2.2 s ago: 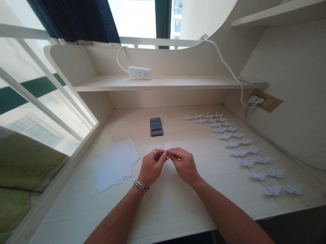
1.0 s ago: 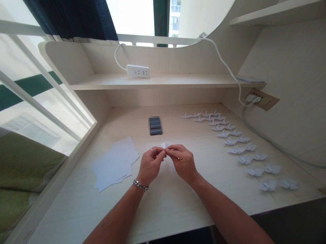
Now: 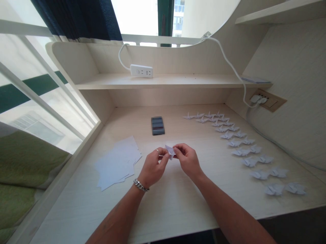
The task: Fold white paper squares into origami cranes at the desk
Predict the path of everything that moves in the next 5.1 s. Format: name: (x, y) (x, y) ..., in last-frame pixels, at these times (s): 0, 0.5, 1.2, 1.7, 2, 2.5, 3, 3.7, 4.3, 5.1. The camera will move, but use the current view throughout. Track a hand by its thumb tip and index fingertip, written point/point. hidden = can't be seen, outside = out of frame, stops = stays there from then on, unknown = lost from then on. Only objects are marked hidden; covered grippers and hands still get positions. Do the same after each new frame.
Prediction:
left hand: (170, 154)/(171, 157) (171, 159)/(173, 159) (168, 151)/(169, 148) (169, 151)/(170, 152) (169, 151)/(168, 153) (167, 149)/(170, 150) (169, 151)/(169, 153) (164, 156)/(168, 149) (163, 157)/(165, 151) (169, 156)/(167, 145)
right hand: (173, 148)/(173, 148) (172, 157)/(167, 149) (170, 152)/(169, 150) (171, 153)/(169, 151) (172, 154)/(169, 151) (173, 153)/(171, 152) (174, 154)/(170, 153) (173, 153)/(168, 150) (172, 154)/(166, 152) (172, 152)/(168, 149)

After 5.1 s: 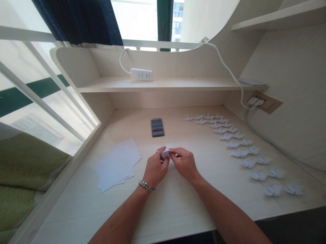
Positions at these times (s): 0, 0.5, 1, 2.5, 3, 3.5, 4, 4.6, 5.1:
partly folded white origami paper: (166, 153) (164, 154) (164, 155) (171, 157) (179, 159) (180, 158) (178, 159) stops
left hand: (169, 157)/(167, 147) (164, 154)/(164, 147) (164, 149)/(163, 147) (176, 155)/(177, 155) (179, 157)/(183, 158) (183, 154)/(185, 153) (180, 157)/(182, 152) (178, 159)/(181, 153) (178, 156)/(179, 152)
right hand: (171, 153)/(167, 151) (168, 155)/(166, 150) (166, 157)/(167, 152) (175, 157)/(173, 152) (180, 159)/(178, 152) (181, 159)/(180, 152) (179, 158)/(179, 154) stops

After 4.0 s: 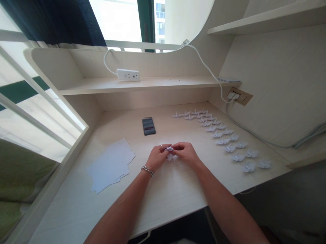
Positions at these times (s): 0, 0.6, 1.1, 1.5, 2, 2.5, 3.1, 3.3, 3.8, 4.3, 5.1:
left hand: (172, 150)/(173, 146) (170, 153)/(173, 147) (169, 150)/(170, 147) (169, 152)/(171, 154) (169, 151)/(169, 157) (169, 151)/(169, 158) (168, 148)/(169, 146) (167, 151)/(168, 146) (170, 147)/(169, 148) (167, 146)/(169, 143) (169, 148)/(167, 147)
right hand: (170, 152)/(170, 148) (170, 151)/(171, 150) (169, 150)/(169, 148) (169, 149)/(168, 147) (171, 147)/(169, 147) (171, 146)/(169, 146) (169, 148)/(169, 147) (171, 148)/(169, 146) (169, 149)/(170, 148) (172, 145)/(172, 145) (170, 148)/(169, 147)

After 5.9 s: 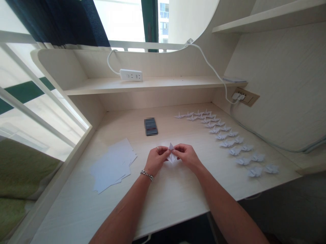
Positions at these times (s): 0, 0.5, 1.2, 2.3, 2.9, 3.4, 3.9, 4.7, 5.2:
partly folded white origami paper: (172, 154) (173, 159) (173, 161) (173, 158) (170, 151) (170, 151) (171, 153) (170, 155) (170, 152)
left hand: (172, 150)/(171, 151) (175, 156)/(174, 157) (175, 159)/(173, 161) (173, 155)/(172, 158) (172, 152)/(169, 147) (175, 157)/(170, 147) (171, 152)/(170, 150) stops
right hand: (172, 151)/(171, 151) (173, 152)/(174, 149) (175, 150)/(175, 146) (174, 146)/(172, 144) (171, 150)/(171, 149) (170, 150)/(172, 149) (171, 151)/(172, 150) (171, 153)/(172, 151) (170, 150)/(173, 145)

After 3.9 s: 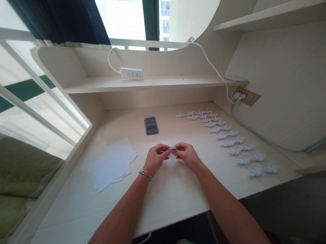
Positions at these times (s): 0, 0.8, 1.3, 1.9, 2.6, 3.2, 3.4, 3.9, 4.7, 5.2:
left hand: (172, 151)/(170, 149) (171, 151)/(169, 149) (172, 151)/(169, 151) (171, 151)/(170, 150) (171, 150)/(169, 149) (169, 150)/(166, 150) (169, 150)/(164, 147) (170, 151)/(166, 147) (170, 151)/(167, 144) (170, 146)/(169, 145)

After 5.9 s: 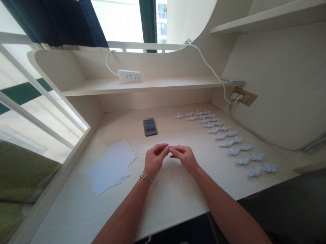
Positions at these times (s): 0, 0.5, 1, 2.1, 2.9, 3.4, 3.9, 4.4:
partly folded white origami paper: (169, 149) (168, 149) (167, 147) (167, 156) (168, 159) (168, 155) stops
right hand: (171, 149)/(168, 147) (170, 148)/(167, 145) (170, 150)/(166, 147) (171, 152)/(168, 150) (172, 155)/(170, 156) (173, 149)/(170, 148) (172, 151)/(168, 148) (170, 153)/(166, 149)

